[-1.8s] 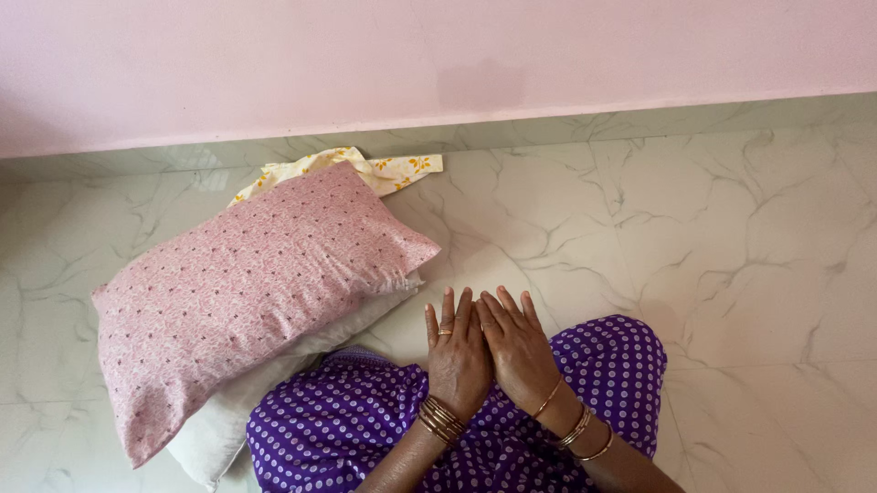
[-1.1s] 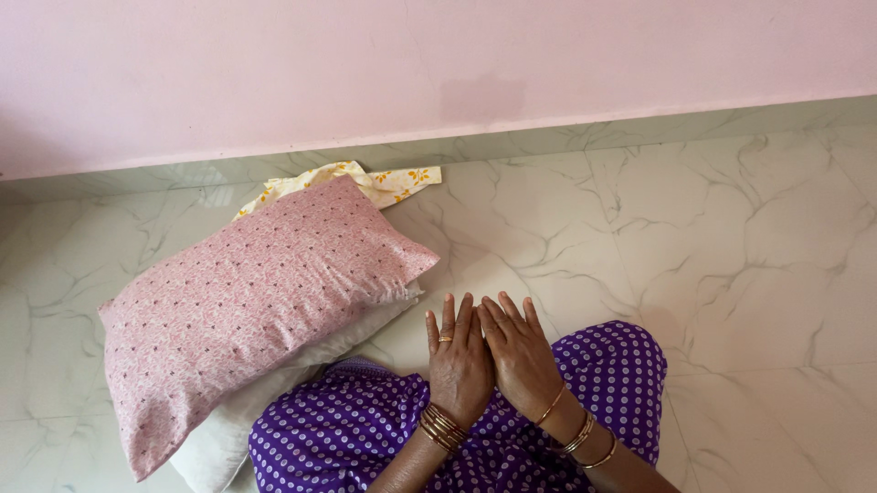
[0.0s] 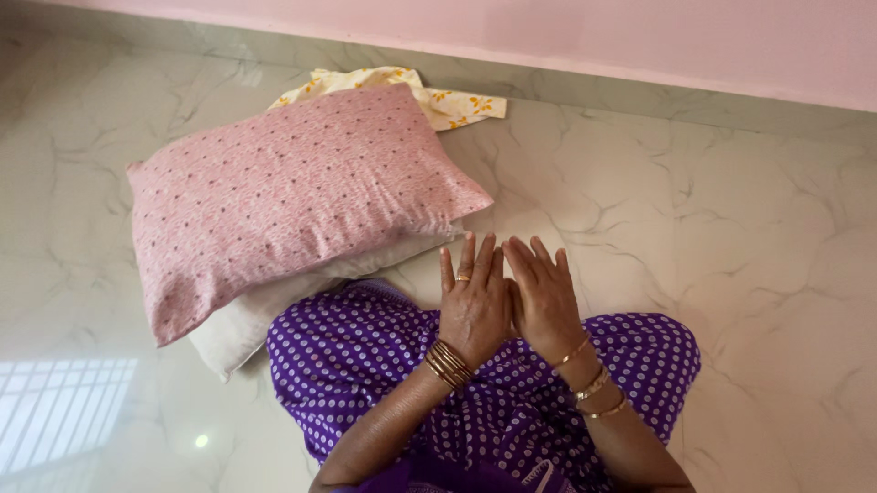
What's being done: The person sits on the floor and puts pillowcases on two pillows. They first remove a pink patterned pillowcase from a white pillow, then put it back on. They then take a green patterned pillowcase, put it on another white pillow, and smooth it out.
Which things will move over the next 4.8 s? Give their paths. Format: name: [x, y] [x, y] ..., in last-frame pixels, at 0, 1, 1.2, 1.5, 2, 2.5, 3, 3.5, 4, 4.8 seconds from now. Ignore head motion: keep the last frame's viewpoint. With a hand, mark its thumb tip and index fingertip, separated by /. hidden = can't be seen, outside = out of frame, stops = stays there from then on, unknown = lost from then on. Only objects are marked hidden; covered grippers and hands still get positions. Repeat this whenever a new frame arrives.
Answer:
pink patterned pillowcase: [299, 196] [529, 95] [573, 163] [566, 143] [571, 158] [570, 194] [552, 193] [559, 187] [529, 242] [601, 234]
white pillow: hidden hidden [484, 210] [458, 147] [462, 170] [500, 253] [490, 249] [484, 243] [437, 344] [596, 367]
left hand: [507, 285]/[495, 244] [431, 270]/[416, 235] [432, 272]/[446, 271] [432, 280]/[439, 281] [438, 274]/[443, 278] [443, 275]/[451, 282] [471, 290]/[475, 296] [482, 295]/[481, 301] [536, 282]/[533, 288] [525, 301]/[523, 294]
right hand: [511, 284]/[510, 247] [517, 185]/[565, 167] [438, 284]/[441, 265] [466, 319]/[467, 307] [473, 205]/[469, 222] [588, 301]/[584, 305] [495, 311]/[491, 322] [501, 301]/[503, 321] [478, 443]/[490, 462] [645, 412]/[664, 419]

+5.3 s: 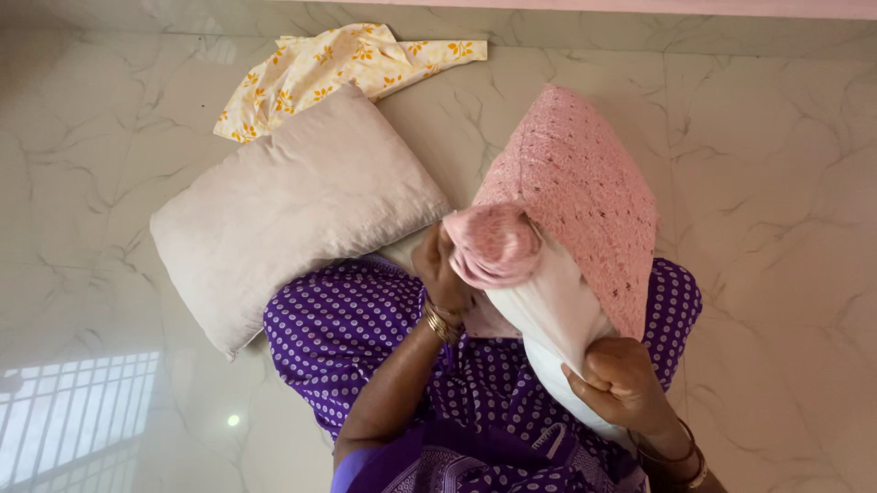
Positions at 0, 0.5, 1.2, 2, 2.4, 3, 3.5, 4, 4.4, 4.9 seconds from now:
pink patterned pillowcase: [569, 205] [533, 187] [517, 178] [542, 145] [543, 144] [607, 231] [601, 219] [572, 189] [580, 116] [580, 116]
white pillow: [565, 312] [574, 289] [462, 291] [476, 265] [523, 283] [584, 426] [520, 341] [417, 199] [431, 157] [431, 157]
off-white pillow: [299, 208] [299, 208] [299, 208] [299, 208] [299, 208] [299, 208] [299, 208] [299, 208] [299, 208] [262, 166]
left hand: [446, 230]/[452, 230] [416, 216]/[416, 210] [488, 336]/[481, 373] [389, 287]/[396, 294] [477, 241]/[476, 236] [565, 449]/[559, 448] [419, 350]/[449, 366] [291, 166]/[267, 152] [362, 230]/[361, 233] [297, 225]/[263, 195]
right hand: [564, 371]/[613, 387] [655, 330]/[693, 350] [525, 320]/[543, 311] [585, 218]/[586, 216] [602, 233]/[607, 219] [768, 63]/[745, 72] [830, 89]/[808, 103] [753, 119]/[743, 125] [625, 171]/[632, 172] [616, 178]/[610, 197]

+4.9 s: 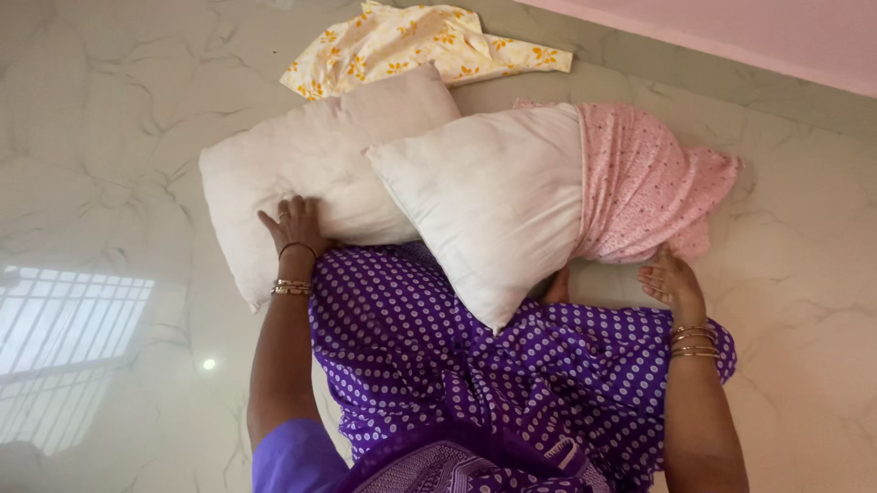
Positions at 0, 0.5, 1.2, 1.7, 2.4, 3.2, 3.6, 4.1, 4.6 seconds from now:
pink patterned pillowcase: [651, 185] [651, 185] [651, 185] [651, 185] [651, 185] [649, 198] [731, 213] outside [536, 200]
white pillow: [500, 199] [500, 199] [500, 199] [500, 199] [438, 177] [444, 176] [496, 257] [558, 212] [507, 204]
off-white pillow: [315, 171] [279, 239] [240, 333] stops
yellow floral pillowcase: [411, 44] [411, 44] [411, 44] [352, 7] [250, 282] stops
left hand: [340, 234]/[312, 200] [304, 296]/[288, 303] [378, 137]/[374, 131] [297, 126]/[285, 111] [401, 235]/[363, 225] [323, 167]/[337, 169] [350, 204]/[359, 210] [425, 241]/[413, 245] [381, 246]/[412, 239]
right hand: [663, 239]/[652, 256] [661, 221]/[640, 237] [614, 207]/[617, 209] [618, 214]/[614, 221] [578, 249]/[571, 258] outside unknown

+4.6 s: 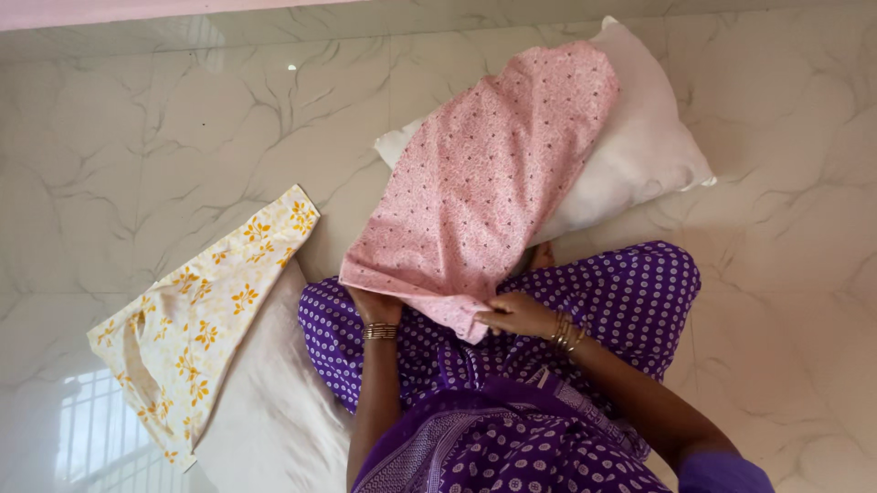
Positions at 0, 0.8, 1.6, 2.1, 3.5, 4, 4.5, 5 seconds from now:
pink patterned pillowcase: [480, 185] [550, 171] [567, 177] [552, 173] [433, 116] [437, 170] [438, 188] [487, 114]
left hand: [353, 271]/[383, 256] [592, 285]/[607, 268] [562, 317]/[547, 276] [532, 313]/[506, 276] [262, 167]/[273, 163] [442, 251]/[451, 251] [462, 262]/[467, 269] [345, 175]/[334, 148]
right hand: [478, 320]/[482, 325] [522, 317]/[521, 314] [567, 261]/[566, 262] [634, 237]/[648, 231] [555, 231]/[542, 238] [554, 187]/[563, 179] [521, 141]/[526, 148] [656, 86]/[650, 63]

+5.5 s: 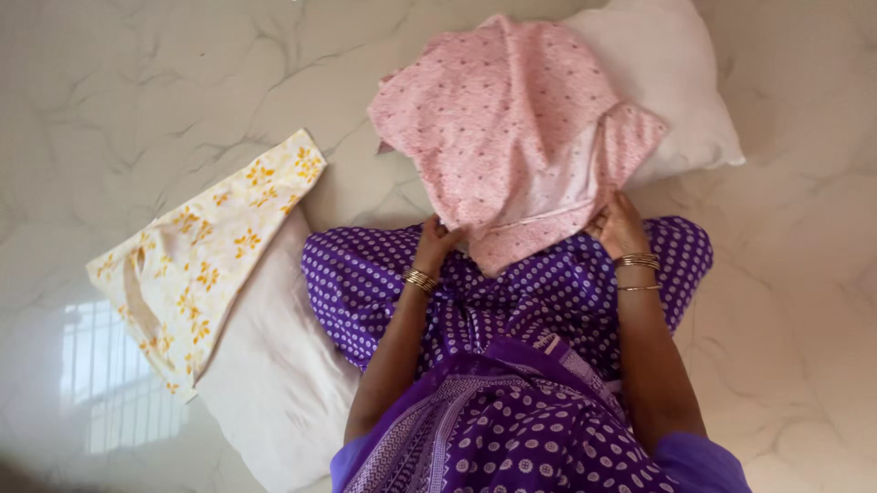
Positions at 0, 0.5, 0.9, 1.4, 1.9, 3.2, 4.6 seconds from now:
pink patterned pillowcase: [514, 137] [509, 131] [508, 141] [498, 129] [489, 123] [518, 115] [514, 110]
left hand: [461, 229]/[451, 215] [469, 230]/[461, 229] [478, 238]/[457, 231] [445, 227]/[433, 222] [430, 205]/[429, 201] [445, 218]/[437, 214] [435, 196]/[416, 180]
right hand: [610, 186]/[599, 198] [582, 205]/[576, 218] [611, 192]/[607, 202] [620, 179]/[638, 172] [585, 133]/[605, 116] [606, 189]/[625, 177] [613, 159]/[645, 132]

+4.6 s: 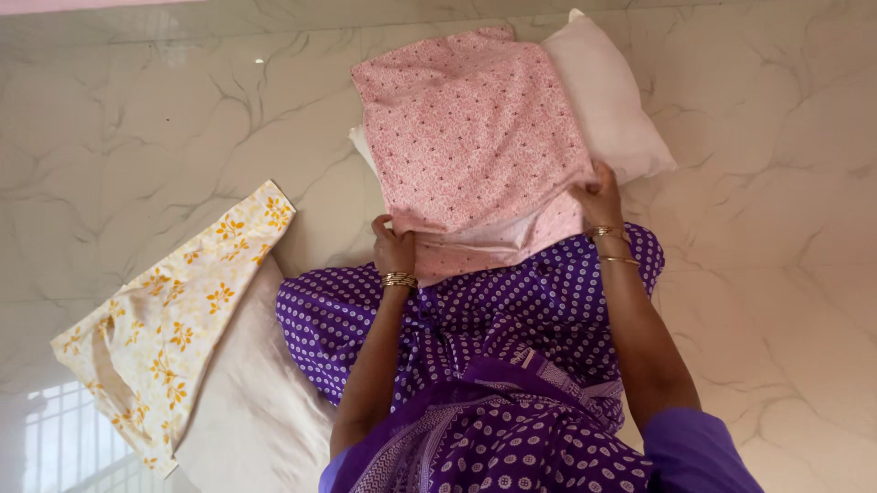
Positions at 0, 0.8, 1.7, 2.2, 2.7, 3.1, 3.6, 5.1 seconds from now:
pink patterned pillowcase: [473, 144] [489, 171] [436, 167] [450, 181] [449, 177] [443, 176] [445, 185] [460, 179]
white pillow: [603, 103] [608, 113] [565, 137] stops
off-white pillow: [247, 404] [247, 404] [247, 404] [247, 404] [247, 404] [247, 404] [247, 404] [233, 423]
left hand: [405, 231]/[385, 216] [433, 249]/[423, 241] [342, 263]/[334, 248] [373, 280]/[364, 249] [376, 285]/[368, 255] [383, 273]/[373, 249] [370, 282]/[365, 262] [297, 246]/[282, 228]
right hand: [570, 182]/[596, 156] [631, 170]/[655, 175] [535, 219]/[539, 223] [574, 210]/[581, 207] [552, 221]/[557, 224] [533, 243]/[547, 226] [510, 227]/[516, 228] [567, 220]/[566, 206]

